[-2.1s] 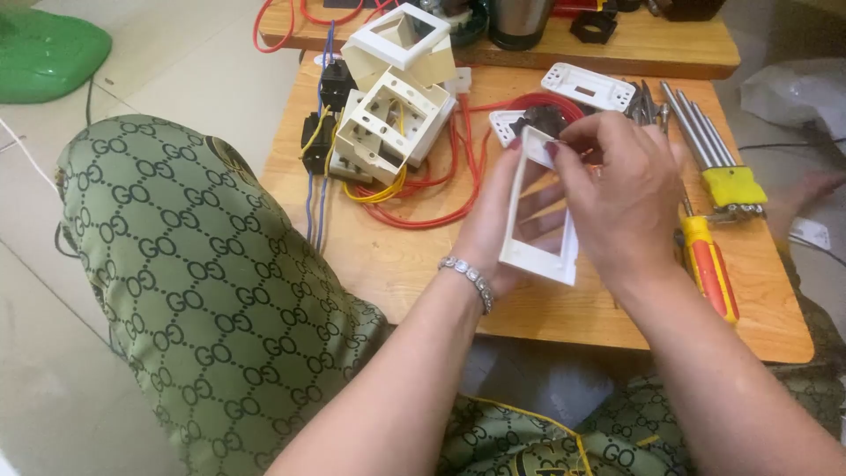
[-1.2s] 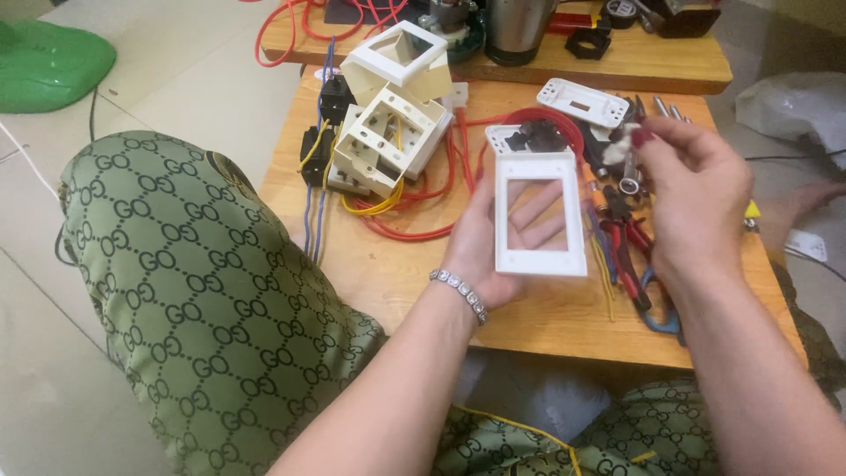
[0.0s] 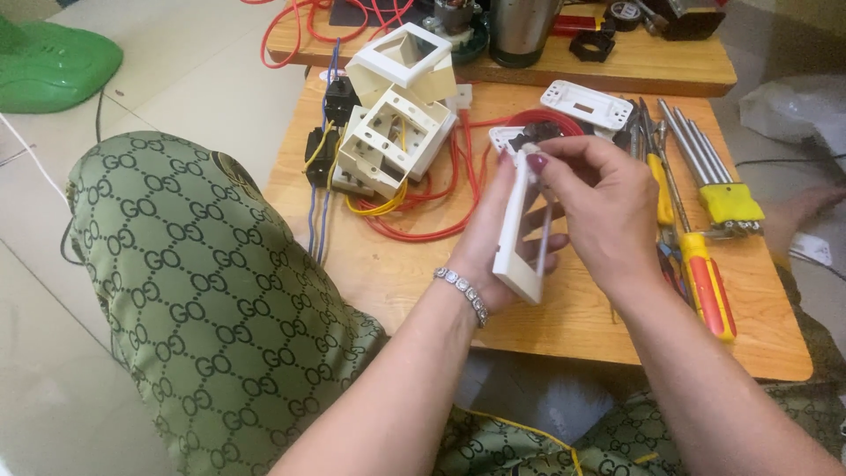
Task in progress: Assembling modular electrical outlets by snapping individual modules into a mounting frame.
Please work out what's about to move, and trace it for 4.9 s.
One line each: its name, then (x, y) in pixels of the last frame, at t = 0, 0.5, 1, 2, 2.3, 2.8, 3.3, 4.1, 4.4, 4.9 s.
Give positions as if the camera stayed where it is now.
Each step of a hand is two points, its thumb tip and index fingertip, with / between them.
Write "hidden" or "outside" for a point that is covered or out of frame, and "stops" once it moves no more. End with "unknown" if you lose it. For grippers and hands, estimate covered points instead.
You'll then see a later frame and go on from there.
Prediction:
white outlet cover frame: (525, 225) (521, 230) (506, 210) (512, 201) (516, 202) (532, 229) (542, 246) (551, 259) (539, 229) (578, 234)
small white wiping wad: (527, 153) hidden hidden hidden (565, 208) (563, 184) hidden hidden (605, 188) (601, 192)
left hand: (506, 146)/(548, 171) (492, 164)/(534, 179) (478, 161)/(511, 153) (449, 142)/(498, 147) (449, 130)/(511, 141) (492, 152)/(529, 167) (518, 172)/(545, 177) (534, 182)/(547, 202) (492, 168)/(529, 172) (544, 198)/(524, 167)
right hand: (536, 162)/(536, 147) (521, 187)/(517, 173) (501, 262)/(493, 252) (562, 230)/(560, 225) (579, 218)/(574, 209) (579, 194)/(576, 184) (569, 196)/(572, 190) (552, 199)/(555, 193) (623, 185)/(619, 177) (601, 194)/(597, 185)

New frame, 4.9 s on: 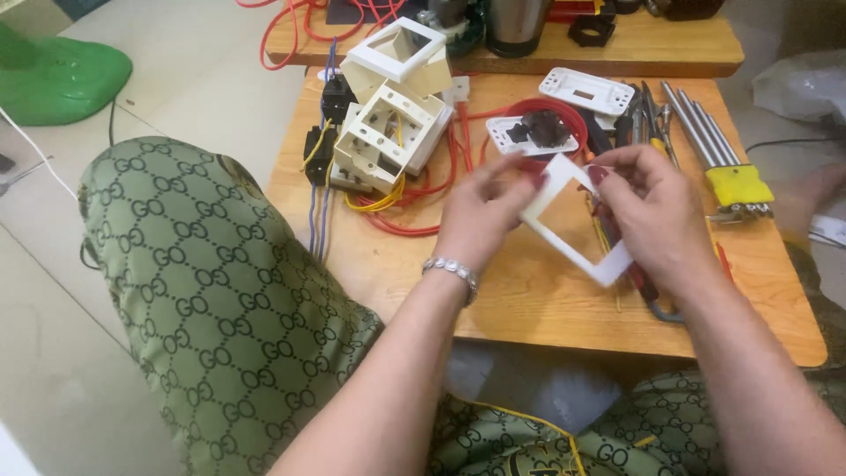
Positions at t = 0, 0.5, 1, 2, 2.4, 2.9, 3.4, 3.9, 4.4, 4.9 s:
white outlet cover frame: (578, 219) (537, 207) (551, 197) (456, 117) (474, 127) (443, 116) (447, 110) (451, 131) stops
white mounting plate with small opening: (587, 90) (587, 90) (587, 90) (587, 90) (587, 90) (587, 90) (599, 75) (619, 88) (551, 216) (535, 241)
small white wiping wad: (600, 176) (597, 180) (594, 183) (602, 159) (641, 148) (658, 114) (665, 117) (632, 145) (600, 173) (568, 200)
left hand: (540, 184)/(521, 155) (518, 212)/(519, 197) (509, 223)/(509, 201) (449, 126)/(453, 109) (457, 142)/(457, 103) (464, 152)/(421, 77) (473, 153)/(455, 82) (468, 159)/(466, 98) (520, 202)/(511, 182) (514, 238)/(503, 209)
right hand: (599, 178)/(595, 169) (522, 185)/(517, 175) (605, 158)/(603, 149) (621, 151)/(597, 133) (656, 135)/(646, 131) (640, 122)/(646, 93) (650, 121)/(654, 115) (691, 98)/(700, 111) (622, 197)/(619, 212) (589, 201)/(579, 182)

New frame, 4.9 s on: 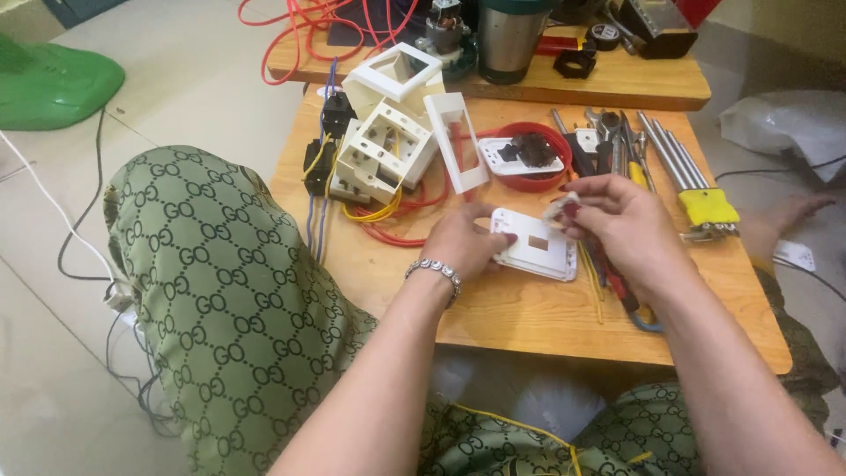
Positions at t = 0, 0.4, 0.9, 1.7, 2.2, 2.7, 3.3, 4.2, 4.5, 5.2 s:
white mounting plate with small opening: (534, 243) (533, 228) (533, 230) (522, 235) (519, 236) (518, 236) (520, 233) (530, 240) (511, 267) (505, 227)
small white wiping wad: (559, 209) (557, 206) (570, 198) (522, 216) (512, 221) (516, 215) (513, 220) hidden hidden (512, 190)
left hand: (507, 245)/(495, 217) (507, 238)/(498, 207) (515, 241)/(504, 219) (514, 243)/(514, 215) (515, 242)/(515, 217) (517, 244)/(514, 216) (520, 246)/(517, 218) (519, 247)/(516, 225) (525, 248)/(524, 226) (518, 223)/(511, 192)
right hand: (579, 210)/(569, 191) (577, 207)/(568, 193) (568, 211)/(571, 188) (536, 213)/(528, 200) (526, 216)/(528, 204) (530, 212)/(532, 201) (524, 212)/(527, 203) (572, 197)/(574, 199) (518, 202)/(516, 195) (524, 207)/(515, 190)

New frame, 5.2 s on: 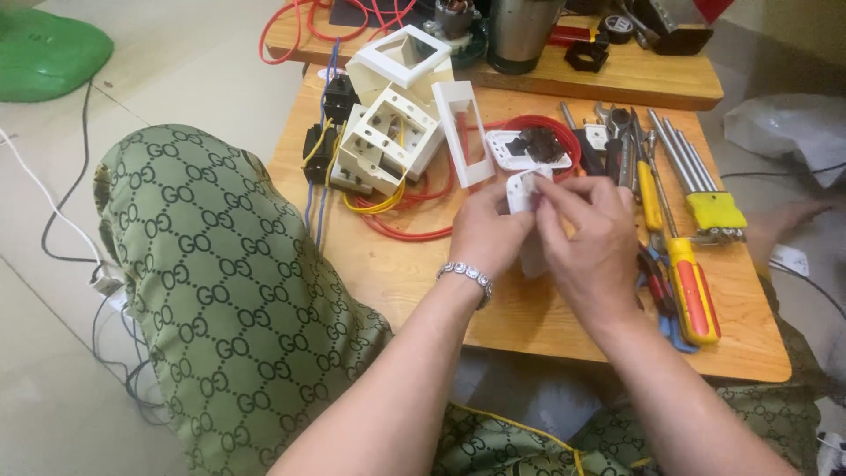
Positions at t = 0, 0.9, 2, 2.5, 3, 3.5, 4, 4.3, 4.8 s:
white mounting plate with small opening: (531, 221) (554, 223) (542, 219) (542, 218) (553, 212) (542, 197) (533, 201) (552, 192) (539, 201)
small white wiping wad: (533, 185) (560, 178) (544, 184) (553, 174) (562, 165) hidden hidden hidden hidden
left hand: (534, 219)/(527, 187) (546, 233)/(544, 193) (539, 227)/(544, 194) (539, 228)/(544, 199) (543, 225)/(550, 200) (535, 213)/(543, 190) (533, 216)/(536, 189) (540, 216)/(546, 180) (529, 218)/(532, 203)
right hand: (543, 203)/(535, 185) (581, 185)/(579, 178) (549, 197)/(553, 192) (550, 201)/(550, 194) (578, 170)/(572, 160) (566, 168)/(560, 161) (541, 176)/(537, 168) (584, 161)/(580, 154) (572, 180)/(571, 174)

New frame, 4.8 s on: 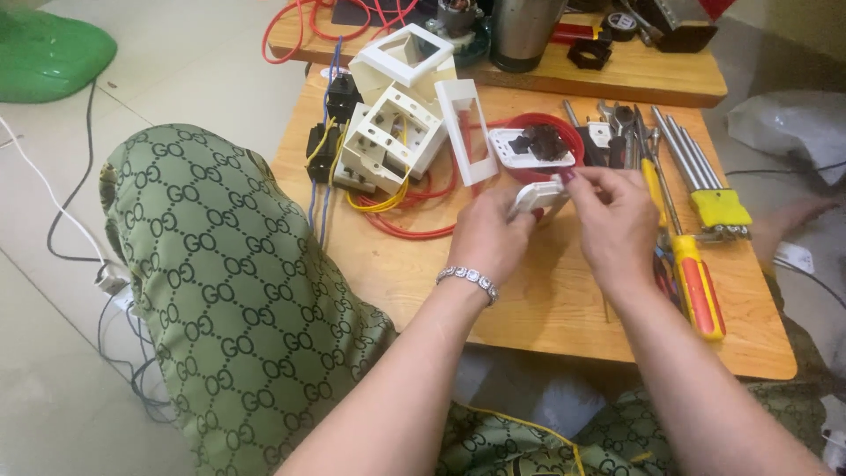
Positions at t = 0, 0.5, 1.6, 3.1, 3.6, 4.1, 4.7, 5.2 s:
white mounting plate with small opening: (539, 201) (542, 208) (553, 235) (554, 224) (559, 223) (554, 231) stops
left hand: (529, 218)/(532, 203) (528, 223)/(526, 211) (562, 225)/(554, 205) (541, 217)/(516, 200) (551, 219)/(529, 195) (543, 235)/(542, 203) (538, 233)/(537, 202) (537, 228)/(538, 204)
right hand: (571, 181)/(571, 174) (573, 182)/(575, 175) (547, 175)/(542, 168) (573, 197)/(557, 175) (568, 194)/(562, 178) (559, 196)/(555, 179) (554, 200)/(550, 186) (547, 205)/(545, 193)

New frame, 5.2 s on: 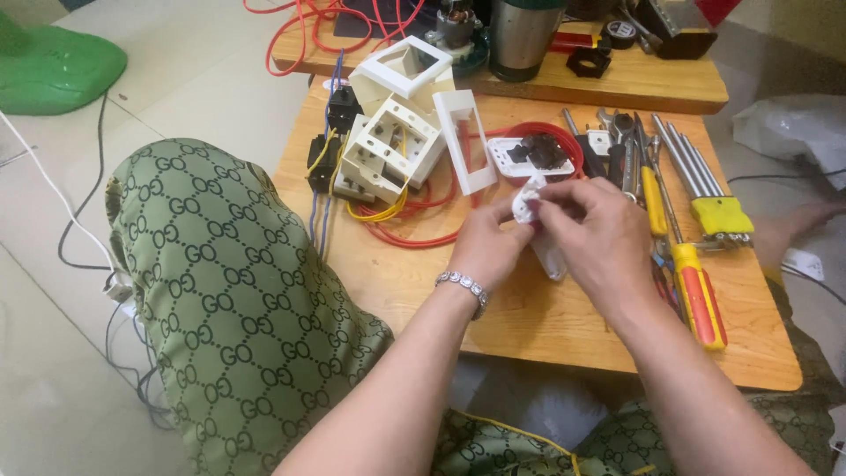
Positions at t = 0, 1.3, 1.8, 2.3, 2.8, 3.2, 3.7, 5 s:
small white wiping wad: (533, 189) (540, 187) (539, 182) (541, 181) (549, 177) (555, 172) (545, 180) (527, 187)
left hand: (532, 232)/(533, 207) (536, 225)/(534, 196) (531, 224)/(532, 196) (536, 221)/(532, 189) (540, 226)/(538, 190) (539, 224)/(535, 190) stops
right hand: (541, 209)/(539, 197) (556, 199)/(551, 189) (546, 204)/(546, 197) (552, 202)/(551, 196) (564, 195)/(564, 190) (558, 196)/(558, 190) (551, 202)/(552, 195) (545, 196)/(538, 182)

